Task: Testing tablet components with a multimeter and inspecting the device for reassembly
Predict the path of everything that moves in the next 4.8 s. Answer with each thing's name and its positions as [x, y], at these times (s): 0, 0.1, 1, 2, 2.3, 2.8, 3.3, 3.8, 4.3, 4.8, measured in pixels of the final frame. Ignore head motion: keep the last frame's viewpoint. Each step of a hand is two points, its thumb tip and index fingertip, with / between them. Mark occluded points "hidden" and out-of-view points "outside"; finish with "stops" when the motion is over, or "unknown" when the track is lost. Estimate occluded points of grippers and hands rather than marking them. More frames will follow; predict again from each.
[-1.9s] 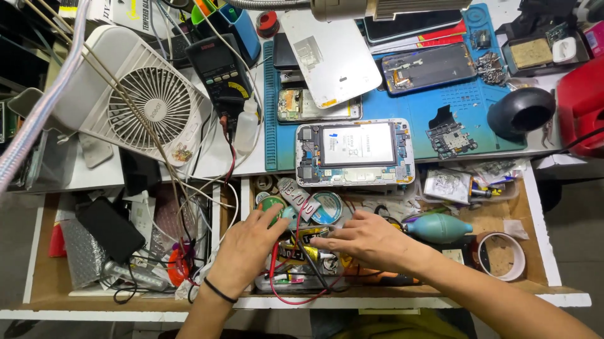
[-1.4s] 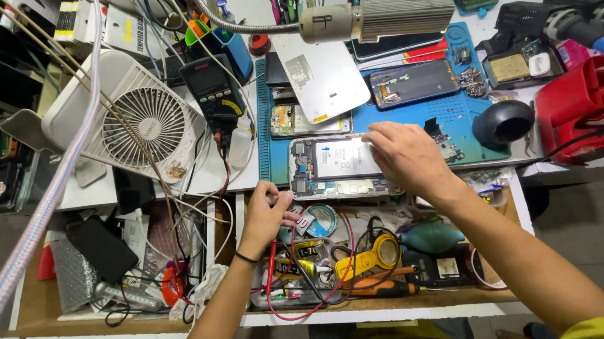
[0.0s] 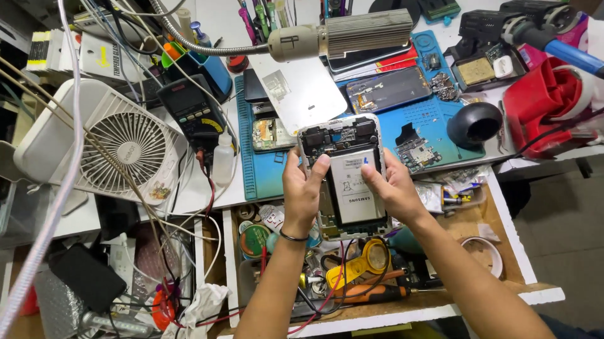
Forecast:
white Samsung tablet with open back: [347, 177] [346, 184] [341, 189] [340, 193] [340, 193] [346, 192] [353, 197] stops
left hand: [325, 154]/[316, 146] [326, 156]/[317, 151] [320, 160]/[314, 159] [320, 163]/[313, 162] [317, 164]/[312, 162] [320, 164]/[323, 160] [337, 175]/[331, 164] [332, 167]/[325, 161] stops
right hand: [361, 166]/[357, 164] [361, 171]/[357, 167] [354, 178]/[351, 176] [353, 181]/[349, 179] [355, 180]/[352, 180] [361, 170]/[354, 168] [361, 182]/[368, 167] [356, 187]/[363, 175] [357, 181]/[363, 170] [354, 178]/[360, 169]

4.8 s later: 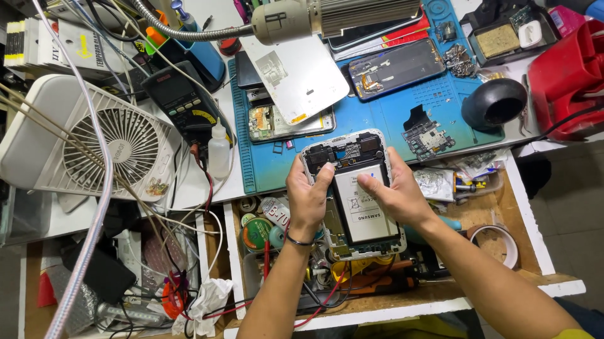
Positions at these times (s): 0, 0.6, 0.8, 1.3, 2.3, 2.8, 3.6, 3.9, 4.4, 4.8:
white Samsung tablet with open back: [354, 195] [353, 195] [354, 195] [353, 194] [353, 196] [354, 196] [376, 195] [381, 196] [362, 173] [347, 181]
left hand: [331, 163]/[326, 156] [334, 164]/[325, 150] [334, 165]/[325, 152] [335, 164]/[324, 151] [332, 162]/[326, 152] [335, 162]/[324, 153] [340, 197]/[354, 147] [346, 204]/[358, 153] [331, 164]/[334, 143] [335, 165]/[348, 149]
right hand: [356, 171]/[363, 161] [353, 173]/[361, 163] [354, 172]/[362, 162] [356, 175]/[362, 167] [355, 173]/[360, 160] [354, 174]/[360, 163] [383, 153]/[371, 145] [381, 153]/[367, 144] [391, 157]/[375, 148] [369, 213]/[355, 155]

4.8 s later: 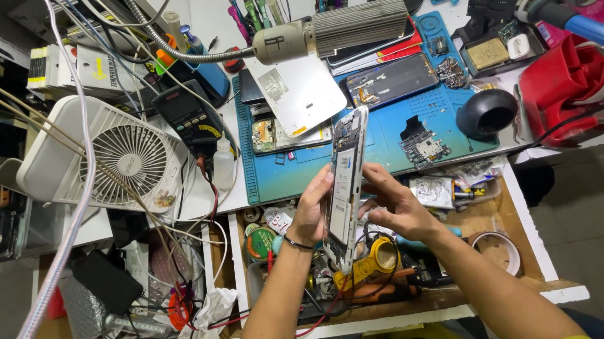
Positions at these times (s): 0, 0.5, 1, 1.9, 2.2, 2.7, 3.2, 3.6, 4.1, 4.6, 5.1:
white Samsung tablet with open back: [345, 188] [349, 186] [354, 167] [344, 175] [339, 162] [319, 147] [341, 148] [353, 165] [359, 154] [392, 163] [399, 164]
left hand: [334, 174]/[347, 158] [330, 173]/[343, 156] [315, 175]/[315, 152] [333, 182]/[332, 173] [321, 177]/[319, 163] [307, 173]/[291, 150] [241, 177]/[285, 151] [254, 172]/[295, 151] [288, 179]/[314, 163] [352, 197]/[358, 191] [363, 208]/[365, 188]
right hand: [366, 219]/[353, 163] [369, 213]/[355, 161] [389, 166]/[367, 144] [371, 173]/[363, 154] [381, 173]/[361, 166] [369, 196]/[358, 178] [404, 167]/[385, 154] [420, 150]/[397, 138] [422, 160]/[389, 150] [415, 167]/[399, 138] [425, 168]/[409, 136]

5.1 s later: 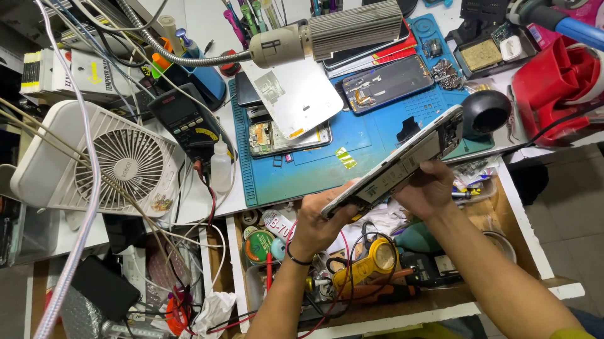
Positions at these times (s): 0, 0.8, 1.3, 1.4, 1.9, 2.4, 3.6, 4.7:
white Samsung tablet with open back: [394, 165] [395, 164] [398, 160] [402, 166] [420, 183] [414, 188] [445, 185] [338, 198]
left hand: [360, 209]/[361, 189] [366, 212]/[368, 195] [361, 204]/[361, 181] [369, 212]/[369, 191] [427, 273]/[411, 211] [433, 268]/[424, 220] [412, 244]/[403, 208] [327, 177]/[341, 165]
right hand: [420, 168]/[405, 137] [421, 164]/[407, 140] [424, 153]/[399, 133] [431, 156]/[403, 135] [404, 162]/[387, 142] [402, 153]/[377, 149] [417, 144]/[372, 135] [355, 224]/[340, 191]

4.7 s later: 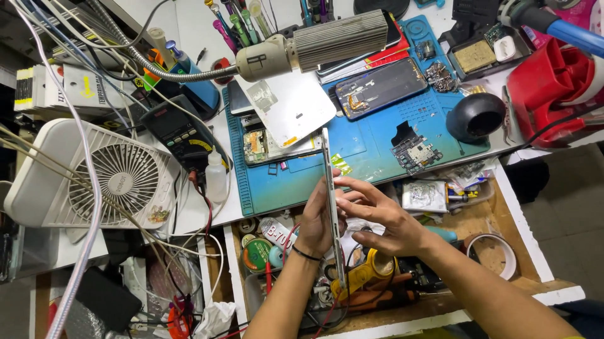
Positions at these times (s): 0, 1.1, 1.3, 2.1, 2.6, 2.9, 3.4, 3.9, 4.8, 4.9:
white Samsung tablet with open back: [334, 207] [346, 189] [334, 184] [360, 187] [360, 190] [359, 198] [355, 195] [355, 191] [376, 195] [381, 187]
left hand: [323, 185]/[337, 172] [316, 182]/[320, 164] [295, 186]/[294, 165] [373, 228]/[357, 184] [368, 224]/[357, 185] [365, 225]/[355, 189] [353, 215]/[347, 186] [349, 208]/[346, 181] [308, 210]/[325, 188] [280, 208]/[270, 199]
right hand: [351, 235]/[335, 202] [403, 197]/[366, 160] [378, 186]/[363, 142] [378, 192]/[343, 172] [371, 198]/[339, 153] [376, 212]/[349, 154] [369, 202]/[339, 162] [363, 193]/[339, 165] [371, 178]/[335, 175] [379, 172]/[340, 168]

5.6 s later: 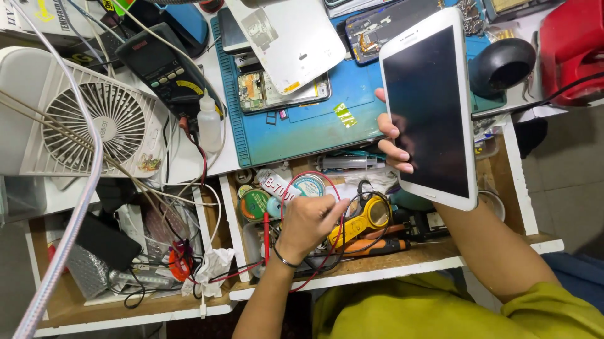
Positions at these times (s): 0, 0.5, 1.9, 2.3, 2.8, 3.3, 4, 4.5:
white Samsung tablet with open back: [429, 111] [419, 115] [415, 120] [417, 117] [414, 121] stops
B-7000 glue tube: [279, 188] [279, 188] [279, 188] [279, 188] [279, 188] [285, 189] [212, 204] [294, 244]
left hand: [349, 201]/[330, 223] [422, 295]/[392, 299] [250, 188]/[256, 178] [240, 196]/[224, 196] [260, 197]/[258, 162] [262, 188]/[261, 178] [195, 217]/[178, 205] [265, 267]/[270, 248]
right hand: [416, 96]/[371, 87] [402, 91]/[370, 97] [415, 110]/[368, 97] [414, 105]/[368, 94] [410, 106]/[364, 95] [411, 105]/[364, 94] [399, 101]/[365, 104] [402, 103]/[363, 106]

